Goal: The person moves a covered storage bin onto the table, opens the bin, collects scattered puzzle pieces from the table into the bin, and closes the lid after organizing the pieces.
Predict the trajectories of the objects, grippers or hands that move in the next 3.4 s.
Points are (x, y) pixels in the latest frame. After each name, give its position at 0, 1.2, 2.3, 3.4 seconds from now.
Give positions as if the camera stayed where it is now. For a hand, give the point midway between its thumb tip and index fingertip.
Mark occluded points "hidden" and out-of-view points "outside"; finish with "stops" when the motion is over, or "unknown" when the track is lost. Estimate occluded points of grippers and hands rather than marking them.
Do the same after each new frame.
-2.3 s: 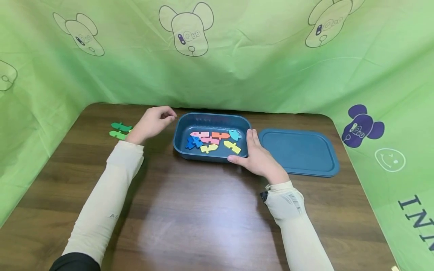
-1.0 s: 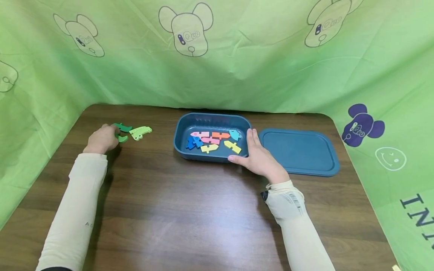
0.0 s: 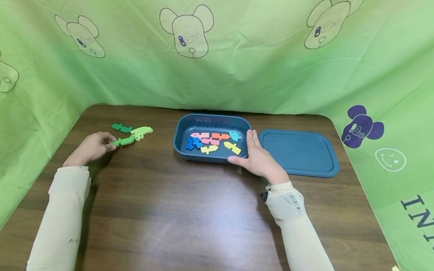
bright green long puzzle piece: (123, 142) (168, 125) (199, 121) (199, 130)
left hand: (128, 144) (171, 127) (203, 123) unknown

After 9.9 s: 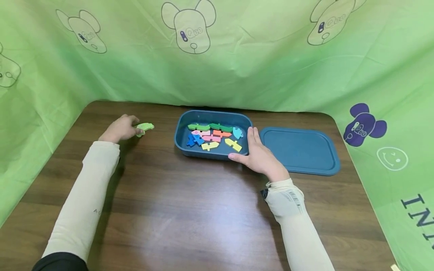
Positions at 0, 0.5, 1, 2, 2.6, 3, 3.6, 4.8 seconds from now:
lime crocodile head puzzle piece: (144, 128) (143, 128) (147, 125) (153, 119) (166, 114) (181, 116) (195, 124) (192, 132)
left hand: (153, 126) (150, 131) (155, 123) (159, 118) (173, 114) (187, 116) (202, 123) (199, 125)

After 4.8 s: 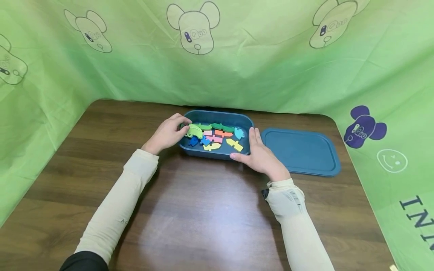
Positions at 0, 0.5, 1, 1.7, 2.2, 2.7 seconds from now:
blue plastic bin lid: (300, 152) (300, 152) (300, 152) (300, 152) (312, 150) hidden
left hand: (202, 125) (243, 135) (301, 170) (296, 162) (300, 162) unknown
right hand: (253, 140) (271, 132) (329, 153) (336, 164) (350, 170) unknown

